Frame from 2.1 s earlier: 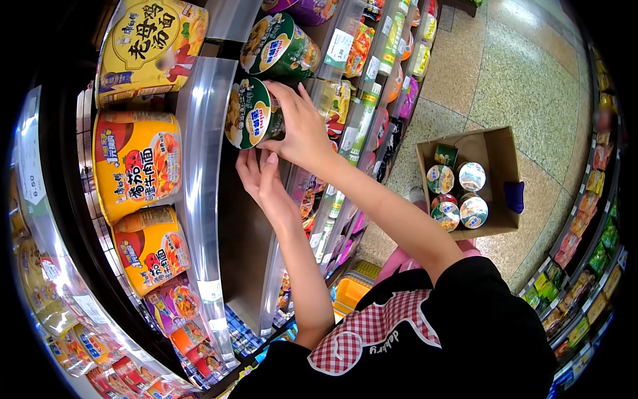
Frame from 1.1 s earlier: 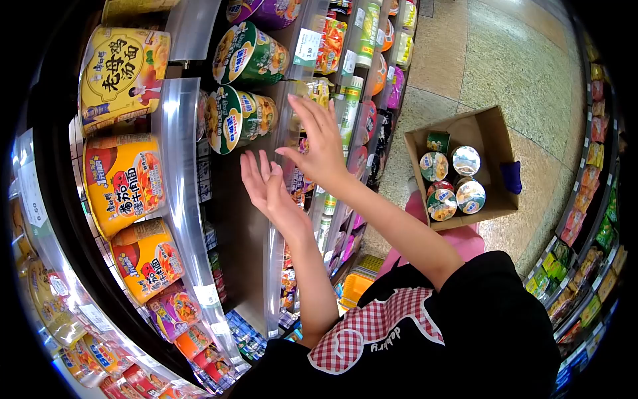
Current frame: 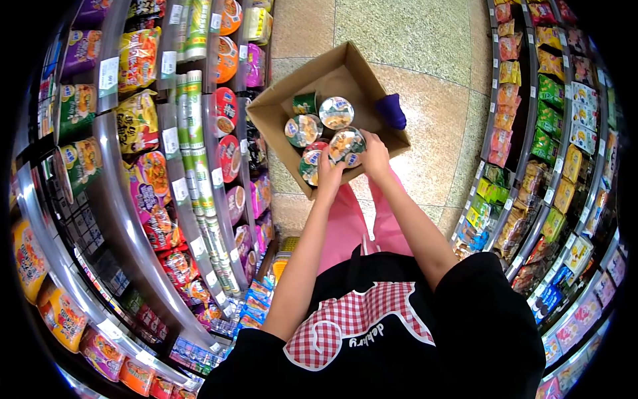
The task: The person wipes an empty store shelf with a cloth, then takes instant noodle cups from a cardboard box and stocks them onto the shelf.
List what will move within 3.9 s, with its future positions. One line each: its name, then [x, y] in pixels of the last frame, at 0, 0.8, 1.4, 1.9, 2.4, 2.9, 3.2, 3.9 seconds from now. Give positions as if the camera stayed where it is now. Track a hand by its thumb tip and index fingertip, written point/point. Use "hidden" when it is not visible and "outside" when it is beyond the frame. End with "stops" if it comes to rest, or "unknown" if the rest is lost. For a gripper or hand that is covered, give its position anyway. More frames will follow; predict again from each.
green mini instant noodle cup: [347, 147] [350, 148] [300, 198] outside outside outside [125, 314] [98, 254]
left hand: [342, 163]/[328, 145] [351, 159]/[329, 140] [336, 194]/[226, 165] unknown
right hand: [366, 150]/[361, 129] [370, 148]/[363, 129] [360, 218]/[324, 165] [372, 379]/[357, 380] outside [272, 395]/outside [182, 338]/[104, 263] [125, 266]/[87, 229]

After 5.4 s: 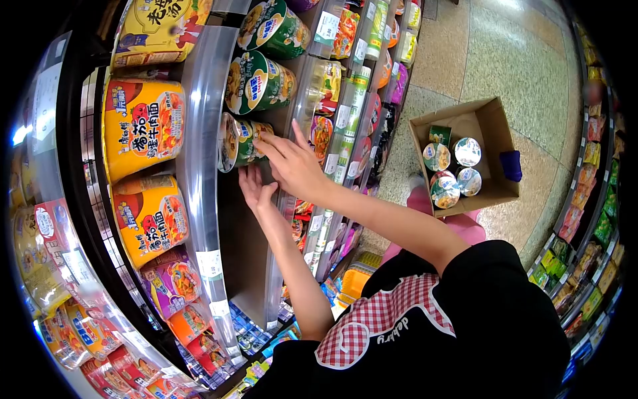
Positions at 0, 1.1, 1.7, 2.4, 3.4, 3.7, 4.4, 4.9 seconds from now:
green mini instant noodle cup: [245, 143] [235, 134] stops
green mini instant noodle cup: [445, 192] [445, 192] [445, 192] [448, 186] [462, 168] [432, 166] [384, 241] [366, 234]
left hand: [274, 184]/[244, 162] [332, 205]/[297, 165] [458, 200]/[443, 182] [457, 200]/[437, 176] [489, 185]/[434, 164] [465, 180]/[399, 163] [378, 291]/[356, 209] [374, 278]/[327, 204]
right hand: [276, 162]/[257, 141] [325, 178]/[315, 159] [479, 192]/[482, 176] [500, 216]/[502, 200] [463, 216]/[491, 178] [438, 208]/[466, 171] [403, 273]/[392, 203] [384, 271]/[385, 188]

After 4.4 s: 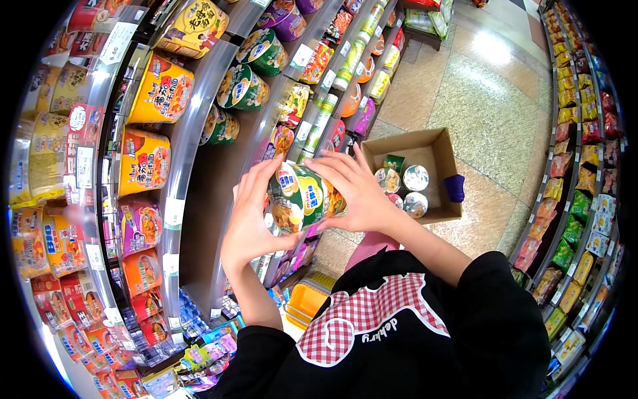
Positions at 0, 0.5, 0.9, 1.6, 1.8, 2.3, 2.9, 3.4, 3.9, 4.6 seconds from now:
green mini instant noodle cup: [304, 197] [291, 189] [250, 160] [233, 139] [229, 135] [221, 140] [224, 134] stops
left hand: [296, 234]/[281, 159] [292, 218]/[264, 151] [267, 205]/[232, 187] [251, 183]/[226, 156] [247, 177]/[225, 151] [236, 177]/[213, 156] [241, 171]/[219, 150] [235, 175]/[219, 154] [235, 172]/[219, 152] [239, 164]/[222, 148]
right hand: [319, 229]/[308, 163] [304, 224]/[308, 158] [259, 189]/[266, 135] [242, 162]/[244, 116] [239, 157]/[241, 114] [228, 158]/[228, 117] [233, 153]/[236, 112] [230, 155]/[232, 115] [230, 155]/[233, 115] [236, 154]/[235, 114]

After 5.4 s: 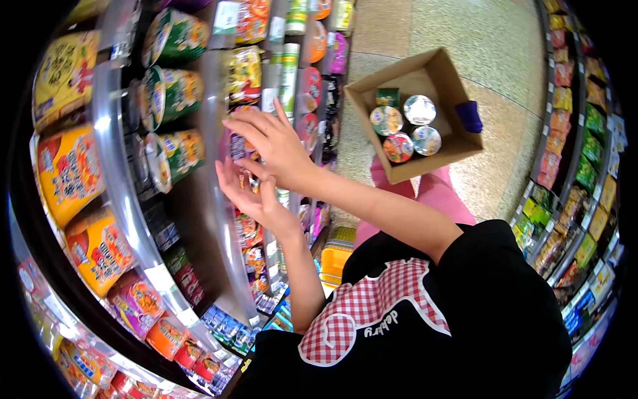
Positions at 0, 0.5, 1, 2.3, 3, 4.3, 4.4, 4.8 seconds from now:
green mini instant noodle cup: [420, 110] [420, 110] [417, 110] [395, 321] [264, 268] [183, 207] stops
left hand: [265, 175]/[221, 160] [414, 135]/[402, 127] [418, 118]/[407, 109] [429, 354]/[268, 354] [270, 312]/[242, 285] [188, 230]/[178, 221] [189, 229]/[179, 221] [195, 230]/[181, 221]
right hand: [241, 163]/[227, 123] [424, 126]/[425, 107] [434, 120]/[434, 104] unknown

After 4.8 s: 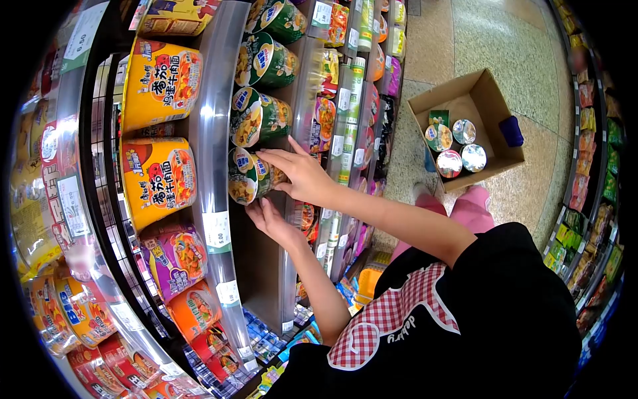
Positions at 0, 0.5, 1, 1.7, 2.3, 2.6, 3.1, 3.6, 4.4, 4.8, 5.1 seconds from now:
green mini instant noodle cup: [474, 158] [474, 158] [474, 158] [466, 156] [469, 139] [471, 120] [474, 187] [400, 219] [348, 191] [313, 189] [294, 186]
left hand: [264, 199]/[246, 191] [330, 196]/[309, 183] [465, 157]/[461, 151] [467, 161]/[460, 164] [469, 160]/[457, 141] [469, 157]/[438, 119] [455, 231]/[379, 191] [374, 253]/[316, 219] [354, 221]/[324, 210] [327, 218]/[298, 212] [306, 212]/[281, 209]
right hand: [278, 188]/[258, 153] [334, 176]/[326, 140] [474, 145]/[474, 127] [474, 156]/[471, 145] [486, 138]/[472, 121] [497, 137]/[484, 90] [521, 177]/[498, 75] [449, 251]/[462, 136] [366, 225]/[364, 152] [331, 215]/[327, 154] [308, 211]/[305, 152]

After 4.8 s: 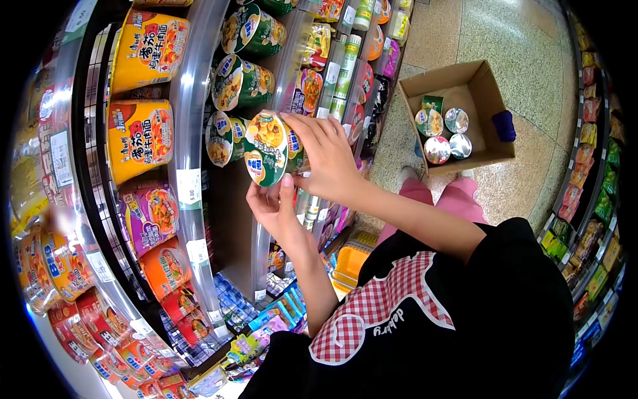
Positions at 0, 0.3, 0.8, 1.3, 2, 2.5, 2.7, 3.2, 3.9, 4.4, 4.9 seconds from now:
green mini instant noodle cup: [273, 148] [257, 145] [248, 138] [274, 126] [273, 126] [243, 136] [235, 139] [239, 129] stops
left hand: [285, 176]/[262, 171] [268, 170]/[248, 168] [250, 173]/[241, 163] [255, 163]/[255, 143] [233, 159]/[236, 139] [261, 175]/[239, 167] [253, 171]/[233, 164] [250, 160]/[233, 154] [228, 157]/[216, 146] [235, 153]/[225, 143] [261, 147]/[242, 145]
right hand: [291, 175]/[287, 116] [271, 170]/[269, 115] [264, 165]/[259, 103] [286, 155]/[297, 90] [286, 161]/[293, 88] [254, 166]/[255, 102] [246, 164]/[242, 106] [250, 155]/[243, 101] [256, 161]/[251, 108] [255, 154]/[247, 108] [298, 152]/[299, 108]

